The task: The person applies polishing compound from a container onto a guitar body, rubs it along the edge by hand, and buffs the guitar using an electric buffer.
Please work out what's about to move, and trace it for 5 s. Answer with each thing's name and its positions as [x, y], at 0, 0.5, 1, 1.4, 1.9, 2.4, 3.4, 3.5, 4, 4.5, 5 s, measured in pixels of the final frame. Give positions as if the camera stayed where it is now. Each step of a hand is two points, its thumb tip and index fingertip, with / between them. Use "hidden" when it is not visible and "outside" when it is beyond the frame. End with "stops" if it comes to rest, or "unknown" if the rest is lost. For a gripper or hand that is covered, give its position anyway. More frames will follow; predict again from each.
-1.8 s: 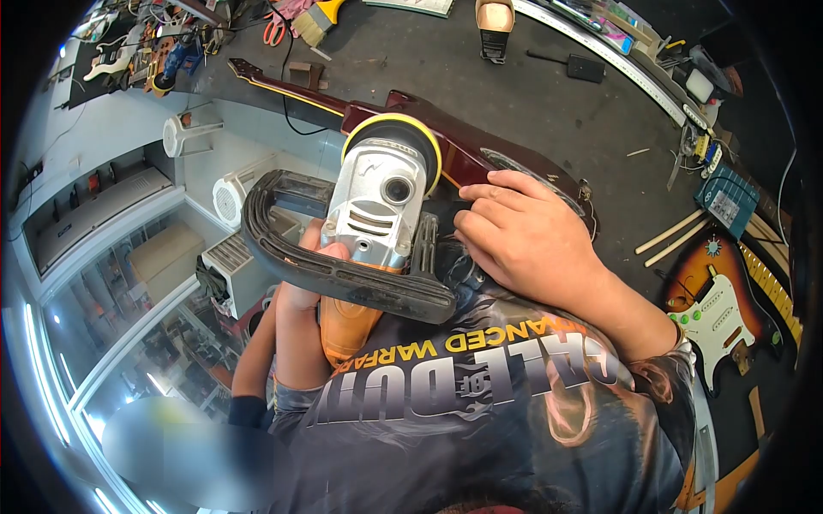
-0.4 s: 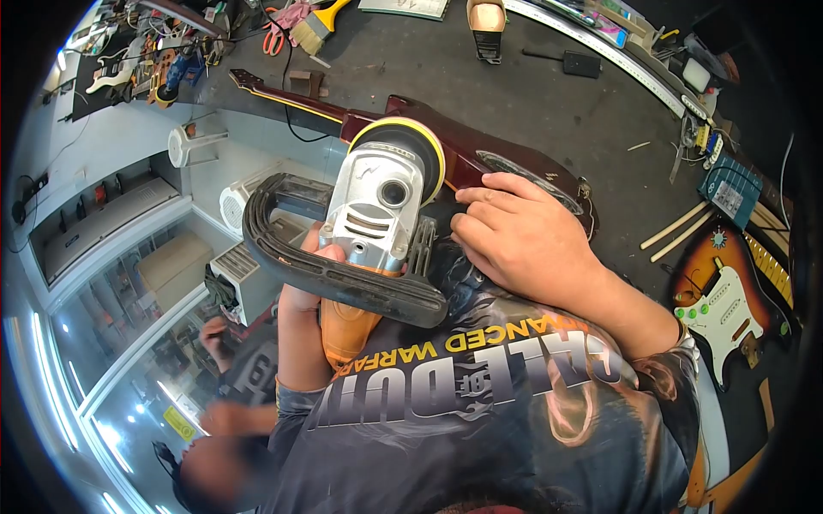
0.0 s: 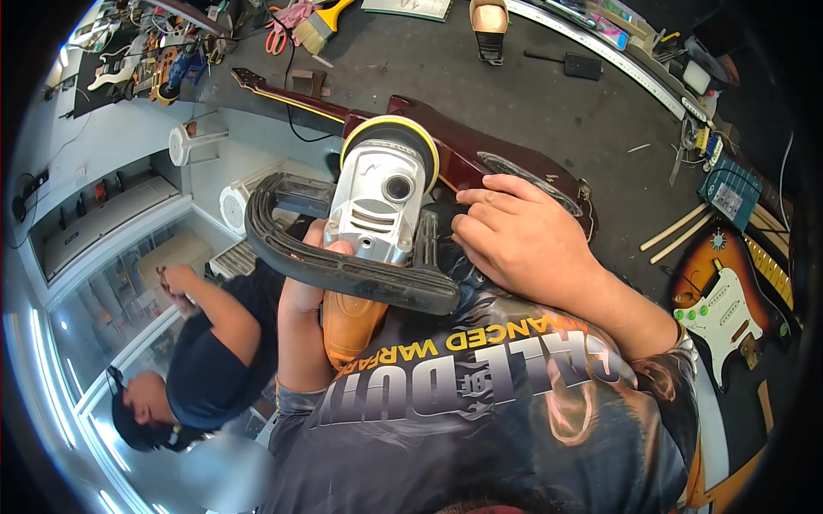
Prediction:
orange and silver electric buffer: [370, 231] [367, 233] [363, 234] [363, 229] [373, 230] [353, 218] [335, 228] [318, 237] [304, 241] [299, 246] [305, 242]
dark red electric guitar: [458, 149] [451, 149] [446, 150] [445, 148] [450, 154] [447, 152] [413, 147] [397, 137] [410, 132] [416, 134] [416, 135]
left hand: [337, 244]/[347, 214] [338, 245]/[346, 212] [335, 248]/[345, 219] [335, 240]/[347, 213] [341, 237]/[354, 208] [327, 228]/[335, 203] [302, 237]/[314, 211] [281, 248]/[303, 214] [275, 248]/[299, 231] [274, 249]/[299, 233] [283, 250]/[306, 231]
right hand: [468, 241]/[472, 229] [463, 239]/[470, 227] [466, 237]/[470, 224] [466, 234]/[471, 221] [465, 240]/[469, 228] [473, 238]/[468, 226] [477, 206]/[467, 184] [473, 177]/[475, 143] [483, 176]/[494, 134] [489, 166]/[459, 125] [487, 171]/[486, 127]

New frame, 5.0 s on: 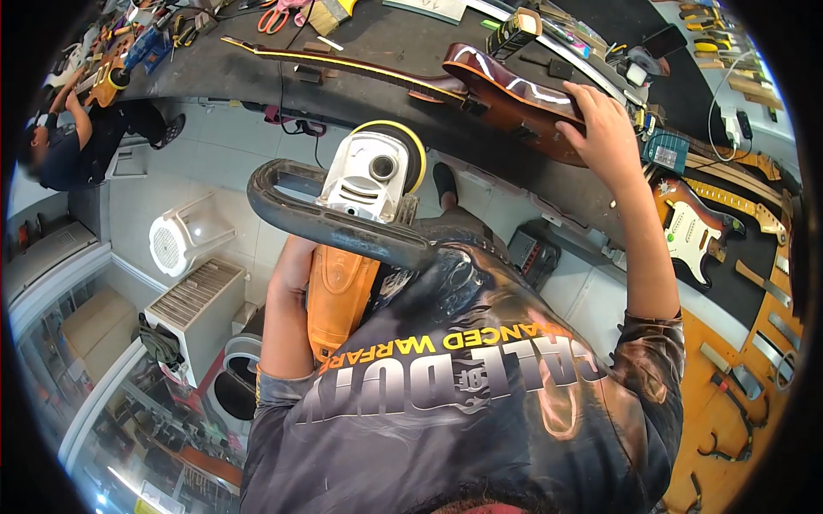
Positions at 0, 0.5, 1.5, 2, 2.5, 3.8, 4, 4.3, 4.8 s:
orange and silver electric buffer: [356, 209] [434, 210] [492, 180] [485, 182] [483, 205] [463, 209] stops
dark red electric guitar: [499, 93] [495, 94] [541, 118] [540, 118] [505, 89] [487, 111] stops
left hand: [330, 218]/[347, 200] [416, 194]/[415, 176] [504, 175]/[463, 149] [496, 177]/[459, 146] [482, 196]/[467, 172] [440, 185]/[471, 189] [439, 186]/[471, 188] [438, 185]/[465, 192] [443, 182]/[471, 185]
right hand: [565, 120]/[570, 88] [563, 138]/[576, 106] [562, 159]/[575, 118] [563, 157]/[575, 117] [578, 135]/[581, 106] [582, 150]/[577, 133] stops

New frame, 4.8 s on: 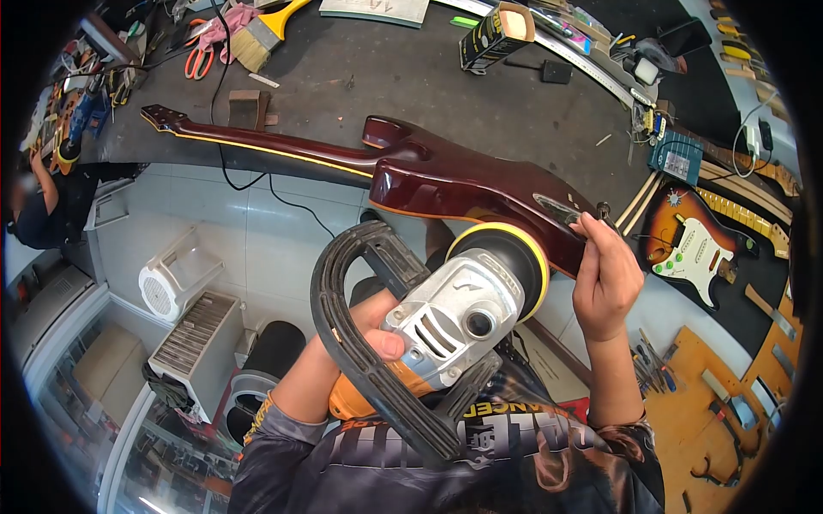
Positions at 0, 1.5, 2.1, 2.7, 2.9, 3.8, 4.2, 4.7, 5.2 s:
orange and silver electric buffer: [432, 337] [440, 353] [436, 369] [432, 363] [431, 360] [421, 343] [418, 343] [417, 343] [416, 351]
dark red electric guitar: [459, 181] [459, 183] [491, 138] [502, 152] [502, 150] [506, 151] [504, 157] [502, 160] [491, 160]
left hand: [394, 342]/[444, 280] [405, 372]/[451, 294] [402, 393]/[428, 304] [406, 378]/[425, 313] [409, 368]/[421, 304] [394, 358]/[407, 310] [389, 358]/[403, 310] [387, 363]/[397, 307] [386, 368]/[408, 299]
right hand: [591, 236]/[586, 215] [597, 223]/[592, 202] [623, 162]/[614, 141] [630, 155]/[619, 130] [628, 147]/[618, 124] [628, 139]/[619, 118] [627, 150]/[617, 127] [595, 168]/[600, 143] [630, 190]/[621, 174]

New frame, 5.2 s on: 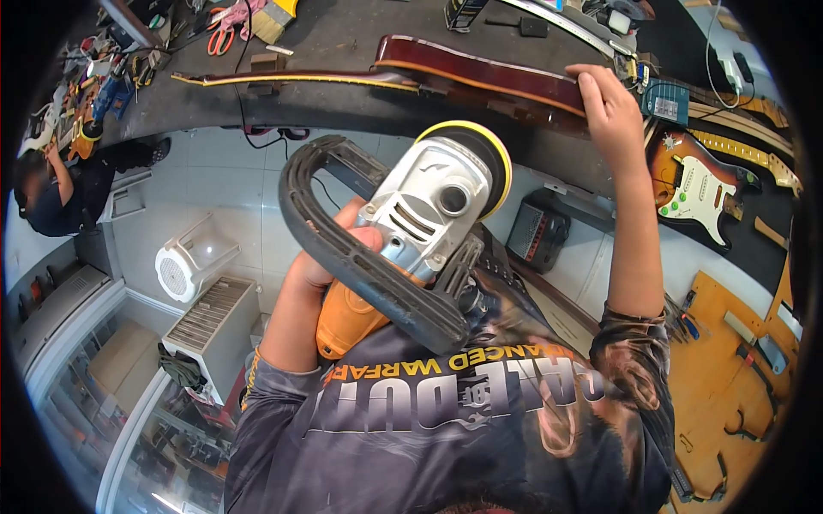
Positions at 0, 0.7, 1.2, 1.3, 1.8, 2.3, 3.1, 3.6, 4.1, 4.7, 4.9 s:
orange and silver electric buffer: [403, 231] [421, 137] [434, 122] [441, 122] [442, 130] [455, 192] [433, 145] [439, 189] [395, 231] [379, 251] [377, 252]
dark red electric guitar: [458, 71] [432, 55] [427, 54] [428, 55] [435, 58] [456, 70] [439, 63] [465, 63] [463, 68] [466, 76] [466, 75]
left hand: [368, 231]/[397, 192] [393, 124]/[406, 122] [403, 103]/[433, 110] [409, 103]/[437, 112] [413, 113]/[446, 119] [424, 180]/[445, 154] [406, 133]/[432, 129] [422, 176]/[420, 166] [376, 229]/[385, 213] [358, 250]/[366, 233] [353, 252]/[364, 235]
right hand: [583, 75]/[575, 70] [577, 74]/[578, 83] [576, 74]/[578, 83] [576, 74]/[577, 84] [579, 76]/[578, 86] [591, 80]/[575, 68] [586, 90]/[573, 84] [589, 67]/[573, 61] [586, 42]/[570, 37] [587, 51]/[574, 47] [587, 51]/[573, 46]

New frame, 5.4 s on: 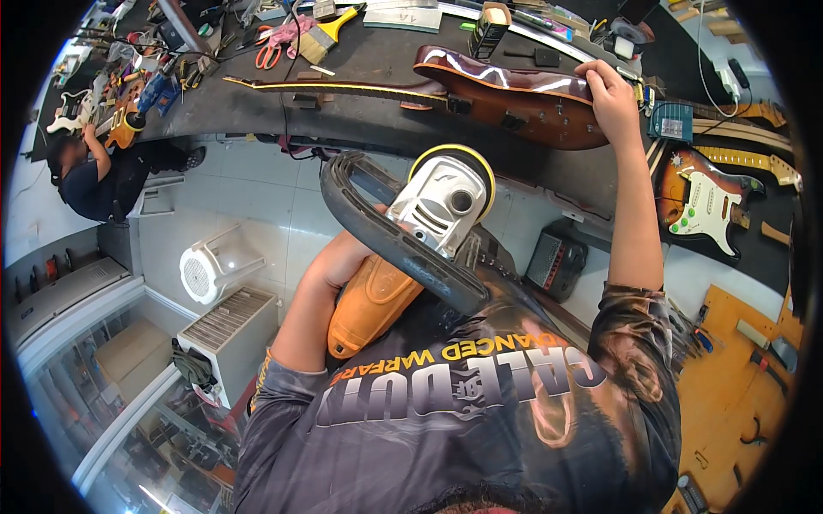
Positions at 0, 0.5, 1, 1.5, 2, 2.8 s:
orange and silver electric buffer: [418, 230] [424, 221] [430, 213] [448, 159] [459, 150] [447, 135]
dark red electric guitar: [491, 95] [490, 94] [488, 93] [503, 79] [521, 83] [518, 83]
left hand: [398, 227]/[407, 219] [408, 221]/[416, 212] [413, 220]/[419, 209] [440, 154]/[419, 154] [446, 145]/[419, 144] [443, 122]/[410, 126]
right hand: [591, 71]/[580, 69] [590, 73]/[580, 73] [588, 77]/[579, 77] [561, 104]/[571, 83] [557, 115]/[568, 86] [556, 117]/[568, 85]

